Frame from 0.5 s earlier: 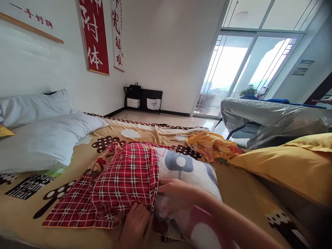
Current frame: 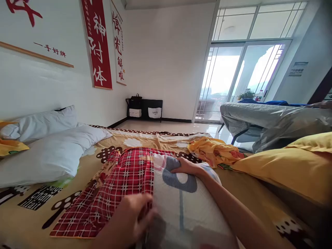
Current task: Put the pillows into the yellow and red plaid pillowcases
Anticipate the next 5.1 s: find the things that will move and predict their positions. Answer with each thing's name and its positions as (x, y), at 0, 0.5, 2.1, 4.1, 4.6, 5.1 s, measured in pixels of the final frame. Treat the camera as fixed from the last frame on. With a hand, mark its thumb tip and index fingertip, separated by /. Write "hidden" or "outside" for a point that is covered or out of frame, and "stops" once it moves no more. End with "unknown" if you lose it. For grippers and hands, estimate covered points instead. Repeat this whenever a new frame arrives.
red plaid pillowcase: (119, 190) (124, 200) (119, 163) (155, 154) (155, 156) (150, 155)
white pillow with blue and pink pattern: (182, 201) (184, 211) (189, 178) (188, 193) (193, 192) (180, 183)
left hand: (154, 208)/(152, 203) (145, 157)/(144, 160) (171, 151)/(170, 156) (148, 178)/(148, 177) (153, 181)/(154, 180) (155, 185)/(157, 189)
right hand: (170, 173)/(170, 168) (171, 193)/(170, 188) (173, 164)/(169, 152) (197, 170)/(199, 168) (170, 183)/(167, 176) (161, 171)/(158, 171)

